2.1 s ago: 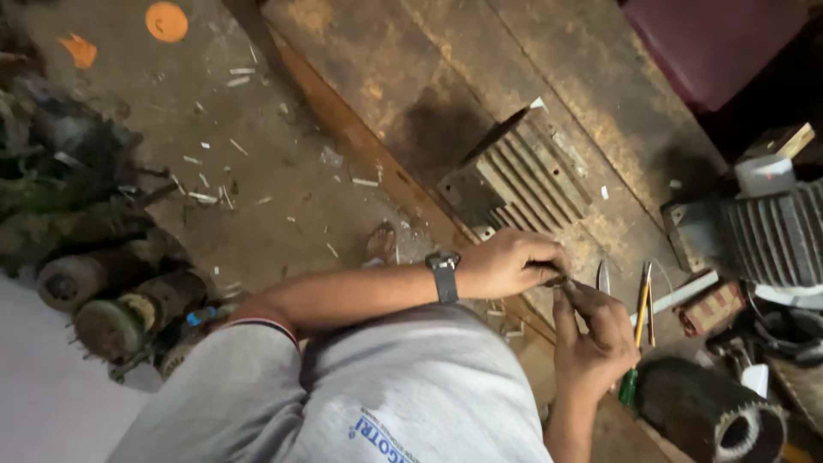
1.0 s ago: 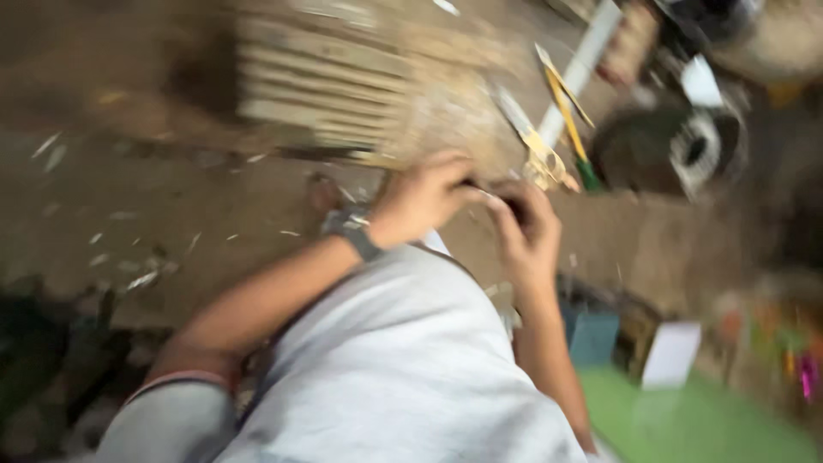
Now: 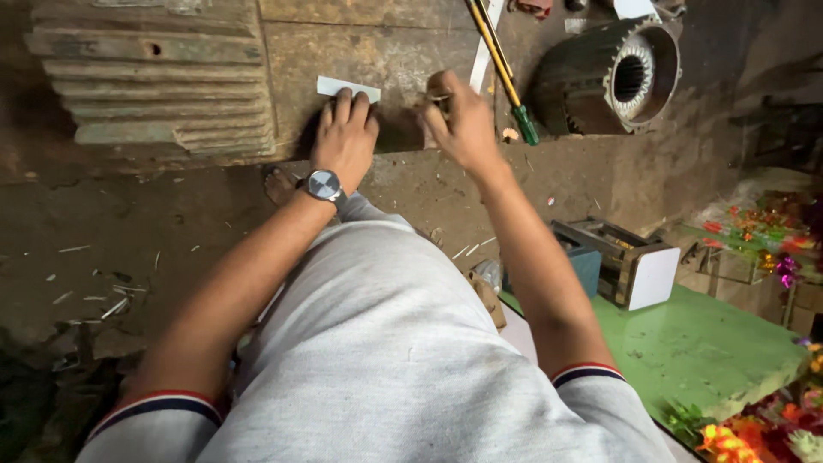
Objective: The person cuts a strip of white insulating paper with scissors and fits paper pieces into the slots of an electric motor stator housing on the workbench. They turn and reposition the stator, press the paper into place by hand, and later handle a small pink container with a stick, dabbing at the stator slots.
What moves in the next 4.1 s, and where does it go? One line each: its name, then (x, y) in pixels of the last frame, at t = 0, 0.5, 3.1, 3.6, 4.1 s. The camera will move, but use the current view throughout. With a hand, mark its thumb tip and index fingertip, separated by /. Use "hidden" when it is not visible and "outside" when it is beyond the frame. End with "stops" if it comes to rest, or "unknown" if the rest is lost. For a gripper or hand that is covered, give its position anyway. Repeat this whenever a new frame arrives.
ribbed grey-green motor stator housing: (157, 80) (157, 80) hidden hidden (239, 87)
short white insulating paper strip: (348, 89) (348, 87) (258, 72) hidden hidden
brass-handled scissors: (437, 99) (429, 112) (433, 71) stops
right hand: (427, 105)/(436, 87) (406, 101)/(402, 73) (260, 85)/(255, 52) (263, 86)/(261, 64) (310, 80)/(303, 72)

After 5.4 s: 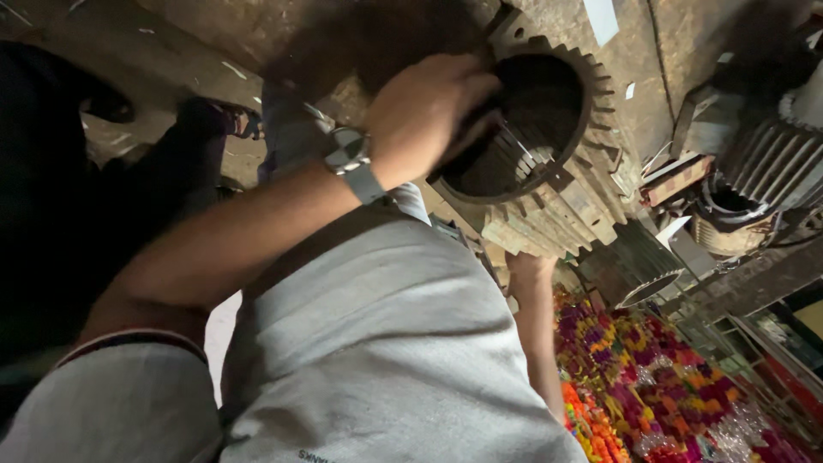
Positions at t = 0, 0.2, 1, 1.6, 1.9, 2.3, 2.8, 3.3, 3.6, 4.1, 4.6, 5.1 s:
ribbed grey-green motor stator housing: (540, 154) (532, 148) (482, 120) (483, 135) (471, 115) (490, 129) (486, 120) (534, 164) stops
short white insulating paper strip: (517, 144) (518, 149) hidden hidden hidden hidden hidden hidden (518, 154) (590, 269) (604, 293) (585, 326)
left hand: (488, 113)/(493, 83) (499, 118)/(501, 86) (392, 67)/(400, 50) outside outside outside outside outside (490, 194)/(502, 147) (629, 315)/(629, 295) (614, 304)/(618, 292) (608, 314)/(618, 304)
right hand: (511, 227)/(517, 208) (510, 220)/(514, 203) (486, 167)/(490, 149) (492, 158)/(509, 146) (494, 154)/(509, 150) (482, 145)/(495, 141) (473, 159)/(481, 138) (520, 197)/(530, 179) (578, 257)/(589, 247) (596, 284)/(594, 271) (596, 295)/(593, 288) (584, 243)/(572, 233)

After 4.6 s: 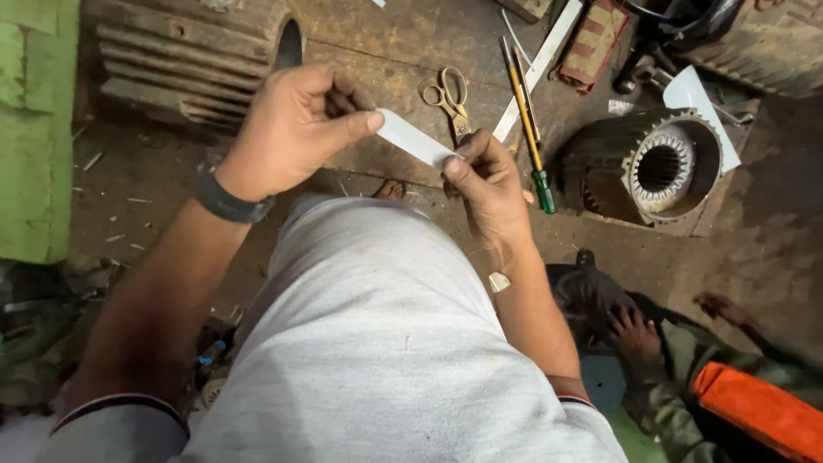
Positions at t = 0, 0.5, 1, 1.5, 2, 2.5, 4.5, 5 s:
ribbed grey-green motor stator housing: (193, 58) (193, 58) (193, 58) (193, 58) (193, 58) (196, 24) hidden hidden
short white insulating paper strip: (414, 138) (263, 129) (45, 120) hidden hidden hidden hidden hidden
long white insulating paper strip: hidden hidden outside outside (545, 96) stops
left hand: (377, 121)/(373, 107) (223, 81)/(208, 59) (58, 116)/(55, 120) (84, 111)/(96, 126) (171, 91)/(134, 63) (215, 63)/(188, 69) unknown
right hand: (446, 160)/(460, 163) (401, 118)/(401, 125) (307, 8)/outside (358, 39)/(387, 12) (503, 132)/(519, 127) (448, 140)/(465, 117) stops

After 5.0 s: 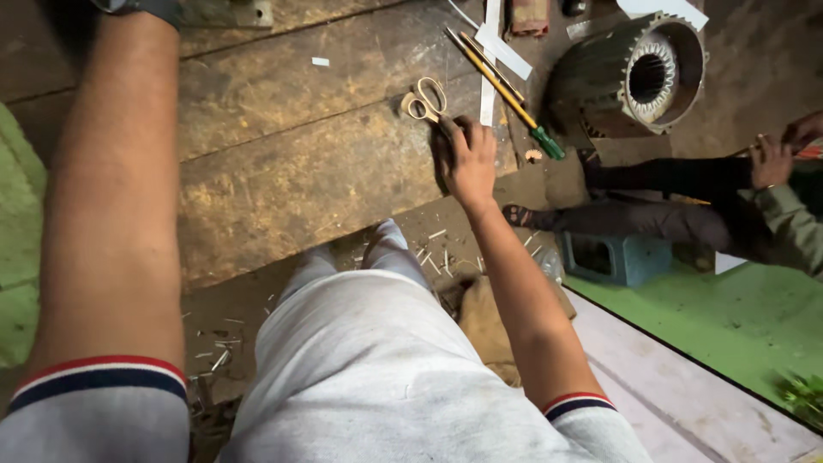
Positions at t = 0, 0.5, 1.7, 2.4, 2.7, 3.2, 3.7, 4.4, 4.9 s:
short white insulating paper strip: hidden hidden (290, 363) hidden hidden hidden hidden (426, 318) (292, 381)
black and yellow striped pencil: (492, 67) (492, 67) (478, 127) (579, 183) (701, 149) (726, 141) (754, 133) (503, 281) (399, 338)
round pink pencil sharpener: hidden hidden hidden hidden hidden hidden (722, 113) (477, 295) (313, 341)
right hand: (439, 141)/(444, 117) (482, 115)/(486, 98) (481, 161)/(474, 157) (556, 217)/(564, 210) (653, 152)/(658, 150) (626, 106)/(660, 83) (703, 111)/(720, 96) (477, 294)/(472, 279) (442, 322)/(428, 317)

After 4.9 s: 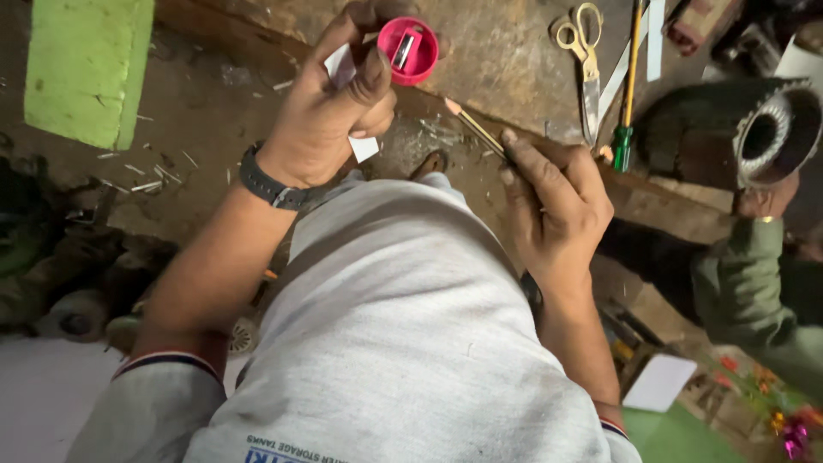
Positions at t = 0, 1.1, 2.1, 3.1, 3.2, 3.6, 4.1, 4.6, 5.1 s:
short white insulating paper strip: (347, 84) (349, 149) hidden hidden hidden hidden hidden hidden hidden
black and yellow striped pencil: (478, 130) (451, 130) (486, 111) (497, 121) (502, 107) (495, 129) (474, 135) (482, 135) (479, 118)
round pink pencil sharpener: (406, 51) (407, 86) (454, 57) (479, 61) (472, 55) (465, 67) (453, 74) stops
left hand: (375, 54)/(404, 35) (374, 41)/(439, 71) (430, 35)/(467, 5) (462, 38)/outside (460, 40)/outside (452, 33)/(481, 20) (444, 26)/(467, 51) stops
right hand: (510, 166)/(517, 134) (478, 165)/(475, 131) (498, 140)/(500, 129) (511, 144)/(505, 144) (511, 140)/(518, 132) (504, 152)/(507, 132) (478, 160)/(482, 133) (487, 155)/(500, 134) (490, 151)/(493, 133)

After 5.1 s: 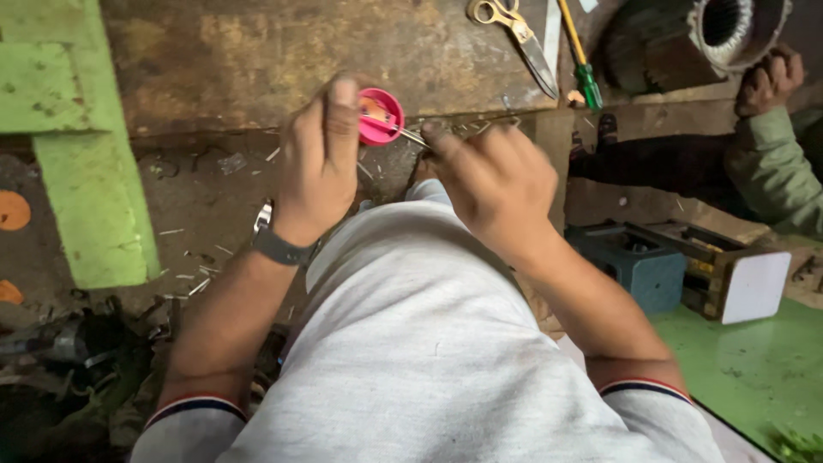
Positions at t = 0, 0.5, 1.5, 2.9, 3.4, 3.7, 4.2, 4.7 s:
black and yellow striped pencil: (417, 139) (453, 136) (581, 93) (610, 89) (633, 87) (603, 104) (599, 92) (602, 78)
round pink pencil sharpener: (377, 117) (424, 113) (505, 15) (602, 66) (615, 67) (633, 71) (594, 60) (579, 55)
left hand: (348, 90)/(379, 90) (406, 79)/(418, 93) (521, 15)/(479, 11) (606, 40)/(590, 41) (622, 37)/(601, 49) (638, 47)/(617, 46) (606, 23)/(576, 48) (583, 25)/(555, 51)
right hand: (437, 163)/(435, 145) (465, 168)/(468, 150) (595, 117)/(594, 94) (619, 109)/(629, 77) (643, 108)/(653, 78) (624, 102)/(607, 94) (617, 106)/(610, 79) (615, 88)/(609, 76)

